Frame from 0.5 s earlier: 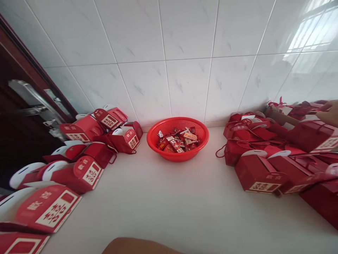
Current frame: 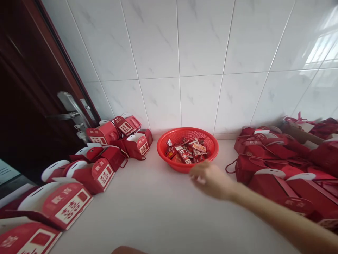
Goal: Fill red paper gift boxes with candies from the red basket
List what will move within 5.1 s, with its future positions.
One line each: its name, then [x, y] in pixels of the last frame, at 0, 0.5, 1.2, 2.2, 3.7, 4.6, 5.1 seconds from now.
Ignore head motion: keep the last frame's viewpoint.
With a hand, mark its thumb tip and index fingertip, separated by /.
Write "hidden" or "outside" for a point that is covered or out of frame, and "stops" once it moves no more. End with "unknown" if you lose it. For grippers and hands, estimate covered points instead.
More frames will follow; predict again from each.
red paper gift box: [137, 146] [137, 146] [143, 148] [182, 195] [179, 197] stops
large red snack packet with gold print: hidden hidden hidden [178, 159] [179, 159] [183, 152] [188, 143]

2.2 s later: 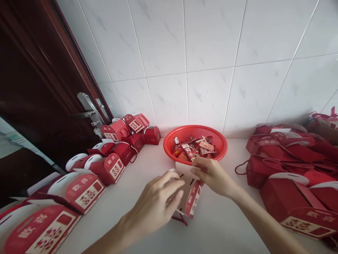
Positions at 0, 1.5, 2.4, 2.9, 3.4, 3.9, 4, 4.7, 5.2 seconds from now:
large red snack packet with gold print: [183, 157] [185, 156] [189, 149] [194, 141] [209, 131] [209, 134] stops
left hand: [180, 192]/[187, 187] [191, 154]/[184, 152] [192, 140]/[183, 146] [192, 134]/[187, 142] [190, 161]/[191, 156] [187, 158]/[186, 157] [188, 160]/[187, 157] [187, 140]/[188, 139] [181, 131]/[182, 131]
right hand: [192, 168]/[199, 174] [205, 155]/[206, 160] [200, 139]/[200, 143] [194, 143]/[199, 145] [208, 134]/[211, 136] [207, 136]/[208, 135] stops

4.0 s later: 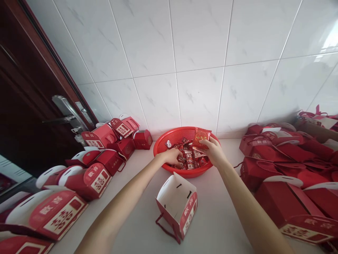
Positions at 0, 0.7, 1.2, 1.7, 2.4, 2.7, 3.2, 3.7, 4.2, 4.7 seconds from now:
left hand: [181, 166]/[180, 163] [179, 144]/[181, 143] [173, 135]/[174, 135] [181, 155]/[185, 156] [182, 170]/[187, 170] [183, 163]/[186, 161] [180, 147]/[183, 140] [182, 172]/[186, 172] [180, 171]/[186, 171] [188, 150]/[189, 149]

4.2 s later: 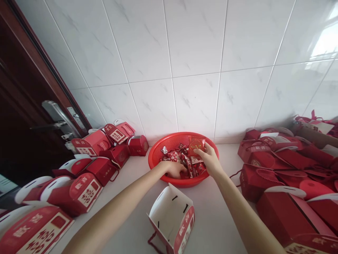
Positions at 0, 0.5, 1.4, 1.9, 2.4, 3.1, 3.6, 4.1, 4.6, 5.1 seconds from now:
large red snack packet with gold print: [196, 146] [197, 146] [193, 150] [195, 151] [195, 152] [194, 153] [196, 149] stops
left hand: [178, 180]/[184, 180] [186, 157]/[186, 156] [187, 149]/[185, 144] [189, 154]/[188, 148] [186, 144]/[189, 146] [177, 140]/[177, 142] [172, 163]/[175, 162] [176, 149]/[174, 150] [179, 160]/[176, 158] [175, 151]/[172, 148]
right hand: [194, 148]/[195, 145] [194, 148]/[195, 146] [191, 150]/[196, 150] [189, 151]/[194, 150] [189, 152]/[194, 151] [189, 152]/[195, 152] [192, 150]/[198, 150] [193, 149]/[198, 150] [193, 149]/[196, 148] [193, 150]/[195, 148]

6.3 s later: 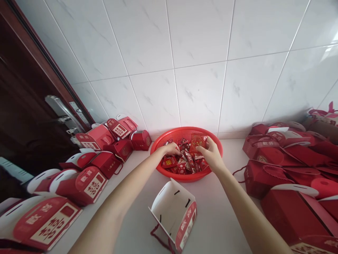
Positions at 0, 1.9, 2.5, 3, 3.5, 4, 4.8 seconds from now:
left hand: [183, 154]/[181, 153] [180, 150]/[177, 151] [176, 157]/[173, 155] stops
right hand: [196, 146]/[198, 142] [199, 143]/[204, 143] stops

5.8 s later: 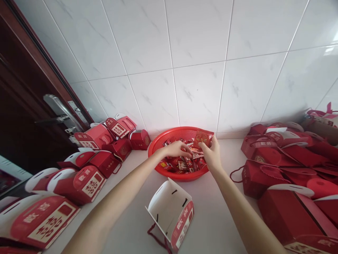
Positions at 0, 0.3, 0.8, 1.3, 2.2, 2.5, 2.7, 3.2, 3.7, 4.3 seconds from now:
large red snack packet with gold print: [203, 140] [204, 139] [203, 140] [205, 139] [207, 138] [194, 140] [185, 150] [176, 172] [184, 164] [198, 155]
handful of small wrapped candies: hidden hidden hidden hidden [189, 141] [176, 150] [160, 164] [161, 193] [167, 198] [173, 216]
left hand: [189, 154]/[189, 153] [190, 170]/[196, 168] [172, 157]/[179, 154] [197, 168]/[199, 167] [190, 136]/[198, 141] [179, 148]/[186, 143] [167, 161]/[177, 157] [170, 207]/[174, 210] [171, 214]/[178, 201] [172, 178]/[176, 173]
right hand: [200, 142]/[204, 141] [200, 142]/[204, 140] [200, 142]/[203, 141] [203, 141]/[208, 140] [207, 138]/[209, 136] [194, 140]/[195, 134] [184, 155]/[185, 145] [176, 183]/[179, 167] [184, 174]/[188, 162] [199, 159]/[197, 148]

